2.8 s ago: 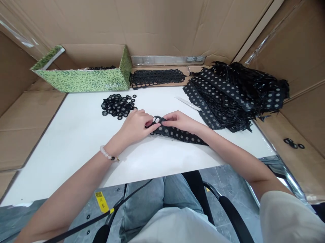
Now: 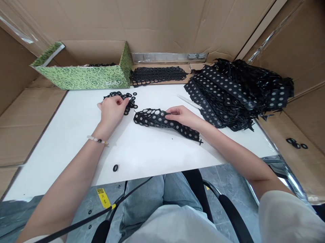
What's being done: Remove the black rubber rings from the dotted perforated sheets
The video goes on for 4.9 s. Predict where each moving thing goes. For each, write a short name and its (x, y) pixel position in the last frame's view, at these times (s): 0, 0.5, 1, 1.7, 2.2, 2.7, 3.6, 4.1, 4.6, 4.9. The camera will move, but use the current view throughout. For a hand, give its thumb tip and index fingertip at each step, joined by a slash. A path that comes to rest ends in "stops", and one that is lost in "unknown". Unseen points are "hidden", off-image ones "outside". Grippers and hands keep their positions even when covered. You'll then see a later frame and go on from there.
black dotted perforated rubber sheet: (166, 123) (165, 129) (170, 133) (166, 126) (174, 131) (174, 130) (175, 116) (169, 129) (166, 123) (165, 122)
left hand: (127, 99)/(121, 107) (150, 120)/(140, 126) (157, 127)/(150, 132) unknown
right hand: (164, 118)/(163, 118) (161, 125)/(160, 126) (161, 130)/(159, 129) (164, 124)/(167, 121) (168, 129)/(171, 122) (171, 128)/(169, 122) (177, 114)/(175, 109) (162, 125)/(166, 125) (166, 121)/(169, 122) (165, 121)/(168, 122)

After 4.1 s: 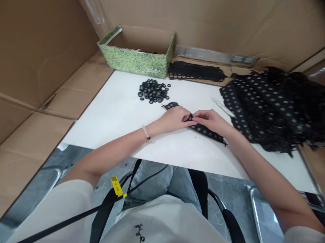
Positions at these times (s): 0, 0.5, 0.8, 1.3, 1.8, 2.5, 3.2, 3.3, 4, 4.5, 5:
black dotted perforated rubber sheet: (195, 126) (193, 118) (192, 117) (192, 120) (191, 120) (197, 116) (196, 121) (196, 123) (180, 126) (179, 127) (177, 124)
left hand: (195, 123)/(184, 123) (166, 87)/(162, 95) (169, 93)/(161, 97) (192, 119)/(179, 119) (186, 107)/(178, 114) (149, 73)/(143, 83) (179, 113)/(169, 113) (178, 111)/(170, 108) (189, 122)/(177, 121) (190, 121)/(179, 122) (160, 86)/(155, 91)
right hand: (191, 119)/(192, 121) (195, 116)/(196, 118) (193, 116)/(195, 118) (192, 120)/(191, 119) (193, 119)/(194, 120) (203, 115)/(204, 117) (203, 113)/(203, 115) (203, 114)/(202, 115) (194, 119)/(191, 118) (193, 119)/(188, 119) (194, 119)/(193, 121)

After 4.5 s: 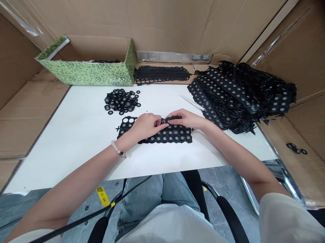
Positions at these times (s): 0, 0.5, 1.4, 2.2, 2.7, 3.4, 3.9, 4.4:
black dotted perforated rubber sheet: (157, 134) (155, 131) (156, 134) (153, 129) (153, 132) (152, 129) (150, 132) (148, 128)
small black rubber ring: hidden hidden hidden hidden hidden (148, 102) (205, 123) (205, 123)
left hand: (167, 125)/(157, 128) (128, 96)/(124, 103) (166, 123)/(155, 129) (152, 108)/(150, 110) (167, 122)/(154, 130) (142, 102)/(139, 92) (166, 118)/(153, 125) (127, 92)/(130, 101)
right hand: (168, 123)/(164, 123) (170, 123)/(170, 124) (166, 125)/(163, 125) (169, 120)/(170, 119) (165, 125)/(171, 127) (171, 122)/(173, 125) (164, 125)/(171, 127) (172, 117)/(172, 116)

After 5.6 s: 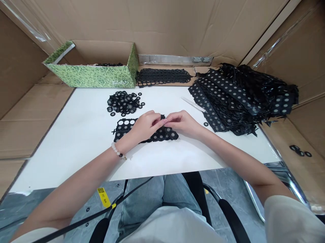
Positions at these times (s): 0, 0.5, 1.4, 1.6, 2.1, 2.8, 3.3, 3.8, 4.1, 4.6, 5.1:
small black rubber ring: (206, 124) (206, 124) (206, 124) (206, 125) (206, 124) (205, 125) (165, 119) hidden hidden hidden hidden
left hand: (166, 120)/(156, 127) (165, 122)/(158, 128) (132, 99)/(131, 107) (133, 101)/(130, 108) (140, 101)/(137, 108) (150, 108)/(148, 116) (157, 115)/(156, 120) (159, 120)/(162, 119) (135, 99)/(134, 95) (164, 121)/(160, 123) (172, 128)/(160, 131)
right hand: (163, 126)/(164, 126) (164, 125)/(168, 125) (192, 116)/(189, 117) (203, 125)/(200, 121) (211, 127)/(203, 122) (203, 125)/(198, 120) (168, 120)/(167, 114) (175, 114)/(172, 115) (177, 116)/(174, 115) (173, 121)/(175, 119) (167, 126)/(168, 124)

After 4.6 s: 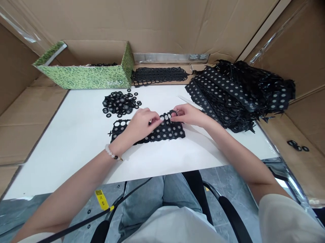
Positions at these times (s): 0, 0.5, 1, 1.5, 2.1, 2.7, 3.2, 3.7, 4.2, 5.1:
left hand: (161, 120)/(157, 123) (169, 128)/(157, 131) (165, 122)/(158, 132) (163, 120)/(158, 131) (164, 123)/(160, 132) (165, 127)/(159, 132) (158, 123)/(151, 128) (163, 125)/(157, 131) (153, 114)/(155, 120) (168, 127)/(157, 129)
right hand: (170, 121)/(173, 119) (164, 126)/(165, 124) (165, 123)/(166, 123) (168, 119)/(168, 118) (161, 126)/(165, 126) (165, 129)/(165, 125) (171, 129)/(162, 124) (161, 128)/(163, 126) (169, 123)/(170, 118) (167, 126)/(166, 113)

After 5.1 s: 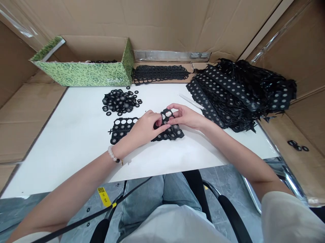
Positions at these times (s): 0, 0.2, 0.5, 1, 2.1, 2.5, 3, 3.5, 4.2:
left hand: (169, 125)/(158, 128) (169, 126)/(158, 129) (156, 117)/(156, 123) (150, 108)/(149, 109) (136, 102)/(132, 109) (165, 124)/(155, 127) (147, 113)/(142, 119) (158, 121)/(146, 125) (146, 113)/(141, 118)
right hand: (169, 124)/(167, 112) (166, 124)/(162, 116) (167, 122)/(166, 116) (170, 124)/(171, 116) (171, 122)/(170, 116) (167, 122)/(166, 111) (170, 124)/(168, 123) (166, 125)/(167, 119) (169, 122)/(170, 118)

